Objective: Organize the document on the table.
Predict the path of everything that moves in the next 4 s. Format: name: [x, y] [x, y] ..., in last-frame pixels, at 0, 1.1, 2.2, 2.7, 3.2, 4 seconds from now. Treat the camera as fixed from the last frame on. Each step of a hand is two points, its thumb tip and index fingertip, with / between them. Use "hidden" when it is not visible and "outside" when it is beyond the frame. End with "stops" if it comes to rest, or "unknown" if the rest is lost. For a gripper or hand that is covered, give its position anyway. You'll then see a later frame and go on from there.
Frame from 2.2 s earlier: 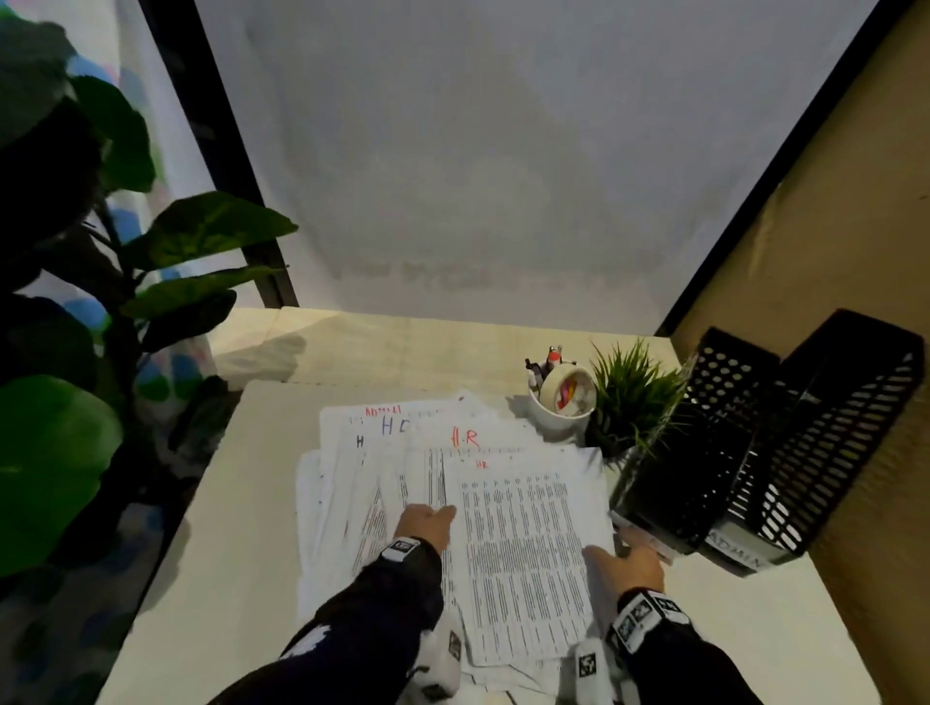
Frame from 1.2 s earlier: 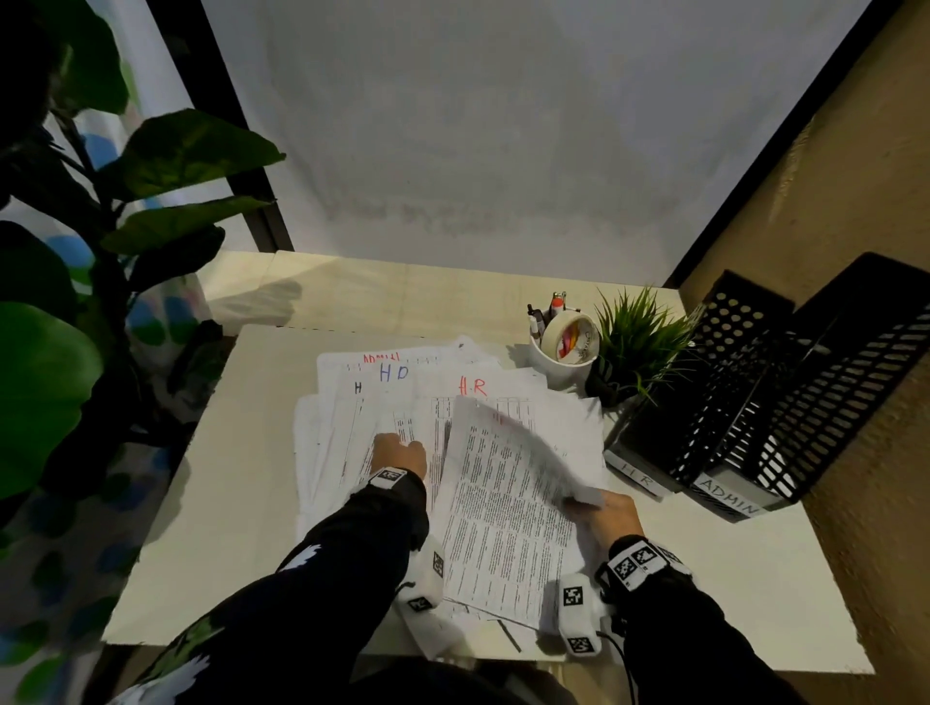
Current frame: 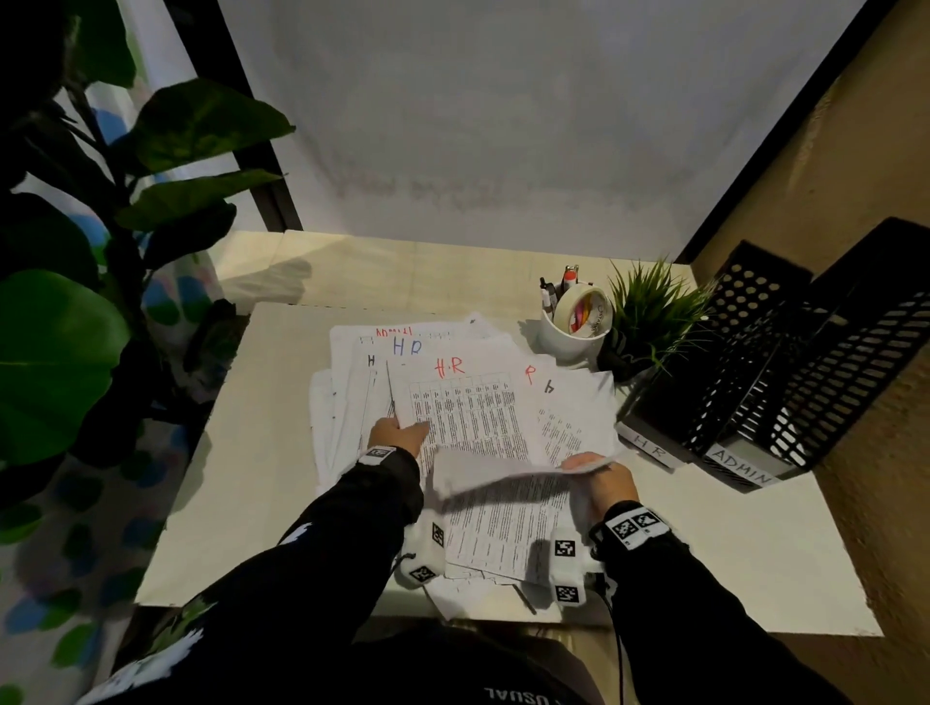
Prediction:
stack of HR papers: [506, 494] [526, 497] [535, 481] [517, 457] [526, 489] [516, 478]
left hand: [427, 425]/[414, 427] [461, 425]/[419, 410] [413, 387]/[381, 397] [446, 432]/[443, 434] [396, 422]/[372, 408] [440, 455]/[460, 444]
right hand: [565, 469]/[563, 464] [602, 473]/[598, 466] [577, 473]/[609, 428] [576, 457]/[570, 447] [603, 460]/[593, 444] [572, 464]/[579, 456]

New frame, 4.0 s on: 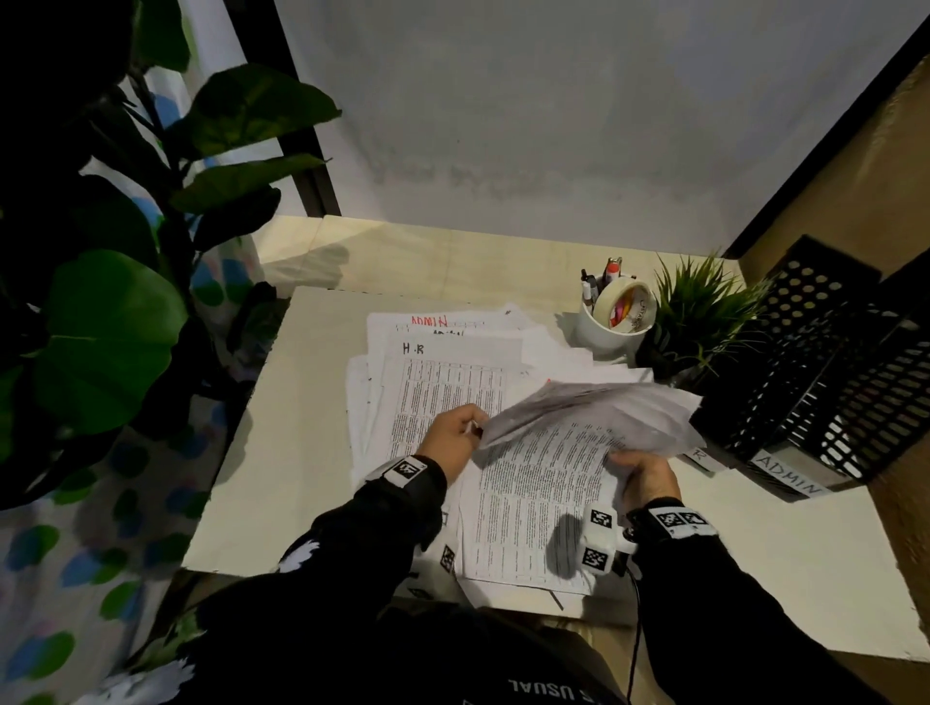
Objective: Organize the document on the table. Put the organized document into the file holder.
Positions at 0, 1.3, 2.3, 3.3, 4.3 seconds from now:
stack of HR papers: [549, 472] [529, 473] [556, 395] [765, 322] [756, 366]
left hand: [473, 445]/[495, 436] [433, 418]/[453, 421] [510, 403]/[505, 413] [743, 288]/[746, 290] [728, 274]/[715, 281]
right hand: [607, 462]/[615, 455] [596, 466]/[600, 457] [588, 427]/[598, 407] [725, 436]/[725, 432] [729, 452]/[724, 445]

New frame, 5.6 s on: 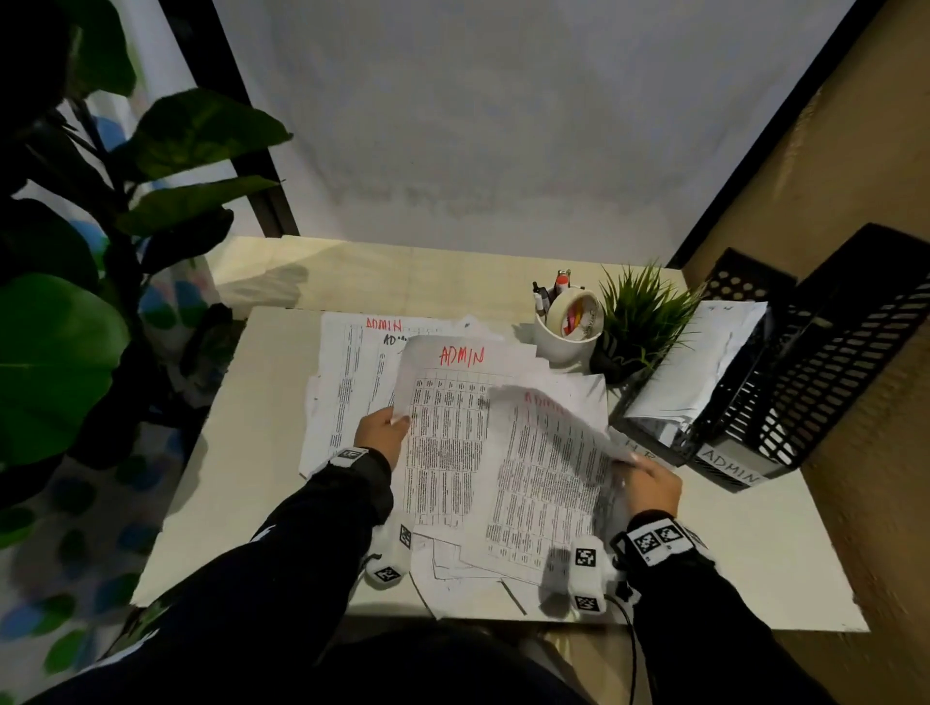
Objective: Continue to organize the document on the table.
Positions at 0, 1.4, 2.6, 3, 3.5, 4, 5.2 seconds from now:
stack of ADMIN papers: [516, 465] [502, 475] [507, 498] [509, 480] [508, 491] [502, 492] [545, 406]
left hand: [405, 417]/[406, 413] [413, 456]/[408, 447] [382, 440]/[377, 437] [429, 463]/[443, 461] [347, 445]/[325, 441] [311, 413]/[321, 407] [500, 426]/[499, 424]
right hand: [614, 475]/[608, 449] [558, 474]/[562, 461] [560, 489]/[559, 472] [554, 470]/[555, 448] [563, 488]/[558, 485] [549, 482]/[550, 463] [581, 429]/[588, 415]

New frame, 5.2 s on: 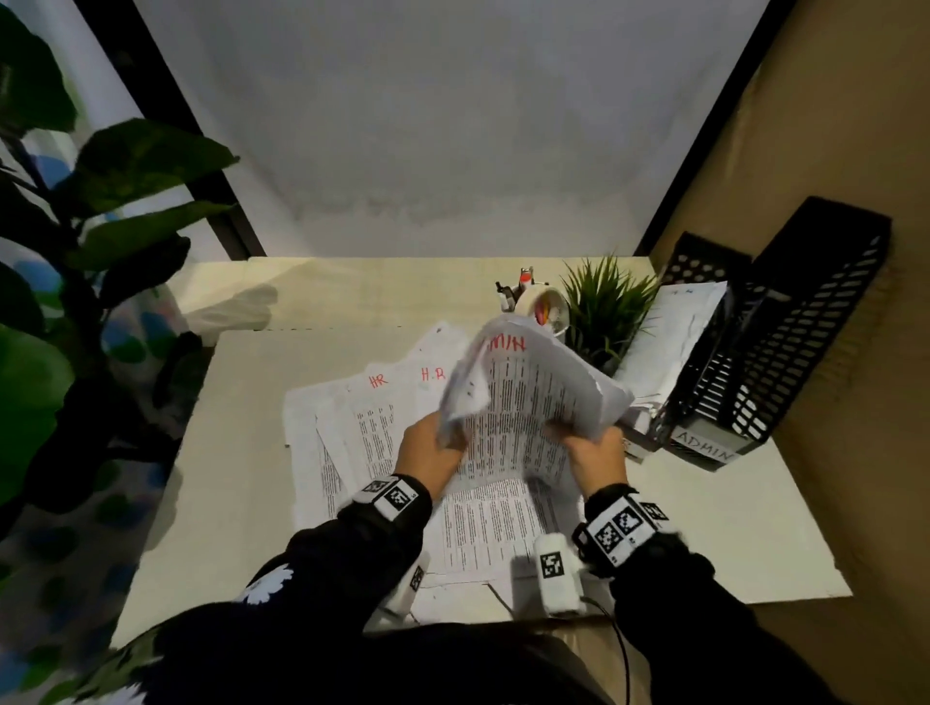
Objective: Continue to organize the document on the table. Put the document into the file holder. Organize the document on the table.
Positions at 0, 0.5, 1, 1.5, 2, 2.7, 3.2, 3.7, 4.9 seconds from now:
stack of ADMIN papers: [520, 404] [608, 370] [806, 297] [815, 288] [780, 304] [779, 344] stops
stack of HR papers: [480, 531] [480, 531] [480, 531] [480, 531] [480, 531] [480, 531] [501, 479] [506, 466] [496, 496]
left hand: [471, 429]/[470, 427] [564, 375]/[556, 380] [761, 312]/[781, 282] [778, 332]/[761, 332] [776, 368]/[741, 355] [464, 462]/[419, 444] [437, 459]/[445, 458] [397, 435]/[400, 432] [410, 454]/[428, 455]
right hand: [550, 424]/[556, 409] [654, 396]/[653, 385] [787, 380]/[788, 375] [784, 385]/[772, 388] [781, 387]/[767, 389] [603, 449]/[602, 444] [526, 461]/[561, 453] [580, 459]/[583, 452] [540, 503]/[543, 483]

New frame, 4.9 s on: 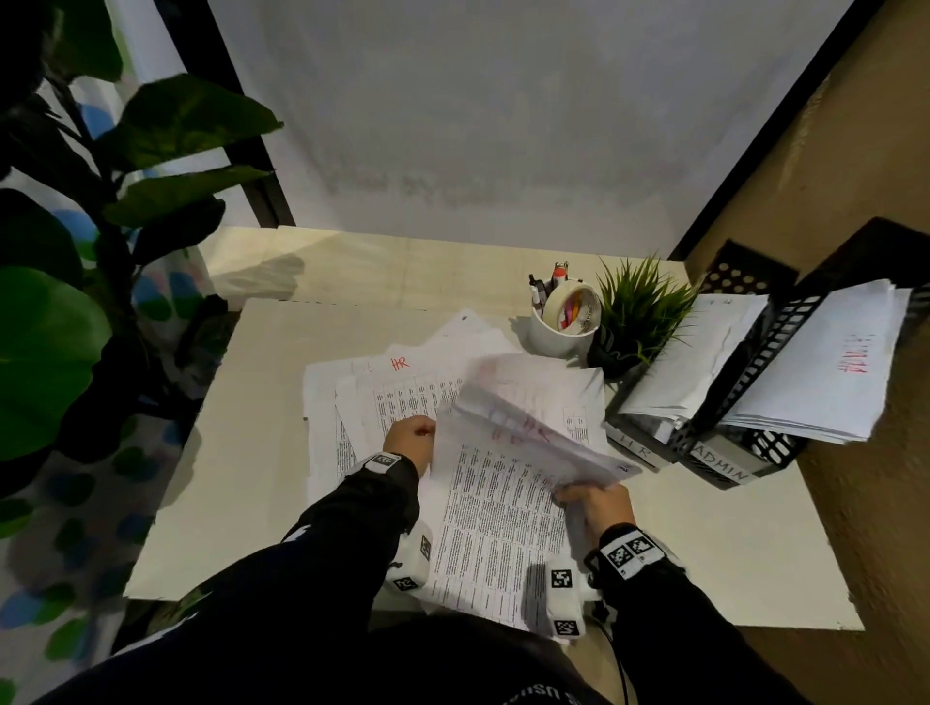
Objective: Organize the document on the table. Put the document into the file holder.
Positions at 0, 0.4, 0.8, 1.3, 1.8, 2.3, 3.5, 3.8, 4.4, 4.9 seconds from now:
stack of HR papers: [695, 359] [695, 359] [695, 359] [695, 359] [695, 359] [695, 359] [716, 342] [741, 345] [727, 359] [715, 370]
stack of HR papers: [511, 491] [514, 493] [510, 500] [501, 483] [523, 499] [575, 352] [704, 292] [737, 312] [864, 239] [745, 305]
left hand: [427, 440]/[445, 443] [443, 452]/[447, 451] [411, 437]/[365, 429] [415, 449]/[407, 444] [467, 447]/[455, 474] [500, 386]/[501, 373] [635, 286]/[625, 293] [702, 278]/[691, 276] [796, 264]/[783, 252] [683, 333]/[682, 328]
right hand: [554, 503]/[559, 483] [576, 474]/[583, 464] [569, 488]/[596, 452] [576, 484]/[577, 468] [597, 480]/[603, 467] [597, 363]/[604, 351] [678, 392]/[678, 403] [725, 382]/[736, 399] [775, 349]/[761, 364] [740, 366]/[738, 366]

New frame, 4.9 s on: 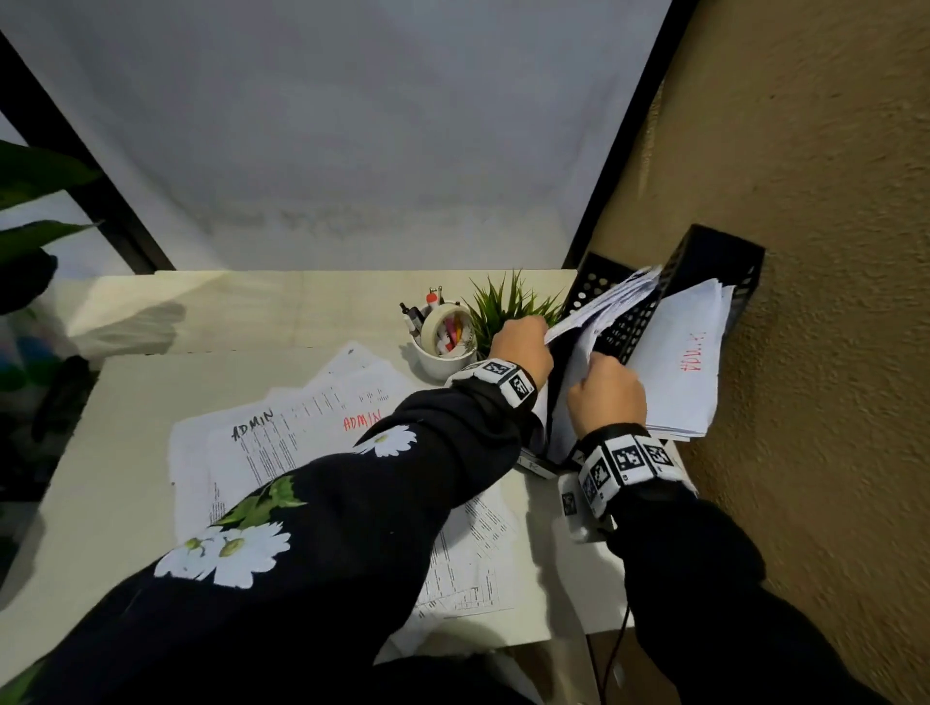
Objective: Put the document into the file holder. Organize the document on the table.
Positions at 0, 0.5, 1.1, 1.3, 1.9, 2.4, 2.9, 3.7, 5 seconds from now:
stack of HR papers: [575, 381] [546, 349] [548, 371] stops
stack of HR papers: [589, 317] [556, 304] [536, 367] stops
stack of ADMIN papers: [458, 552] [458, 552] [364, 515] [368, 527] [377, 567] [352, 527] [376, 543] [385, 538] [380, 454]
left hand: [540, 349]/[542, 343] [476, 295]/[473, 310] [313, 498]/[283, 494] [315, 514]/[326, 513] [257, 498]/[228, 494] [223, 473]/[241, 460] [311, 512]/[325, 510] [311, 484]/[326, 474] [345, 474]/[338, 404]
right hand: [587, 377]/[590, 375] [514, 373]/[525, 356] [417, 504]/[443, 485] [425, 528]/[431, 508] [447, 527]/[455, 522] [420, 522]/[424, 505] [457, 505]/[465, 481] [479, 515]/[475, 509] [462, 424]/[465, 400]

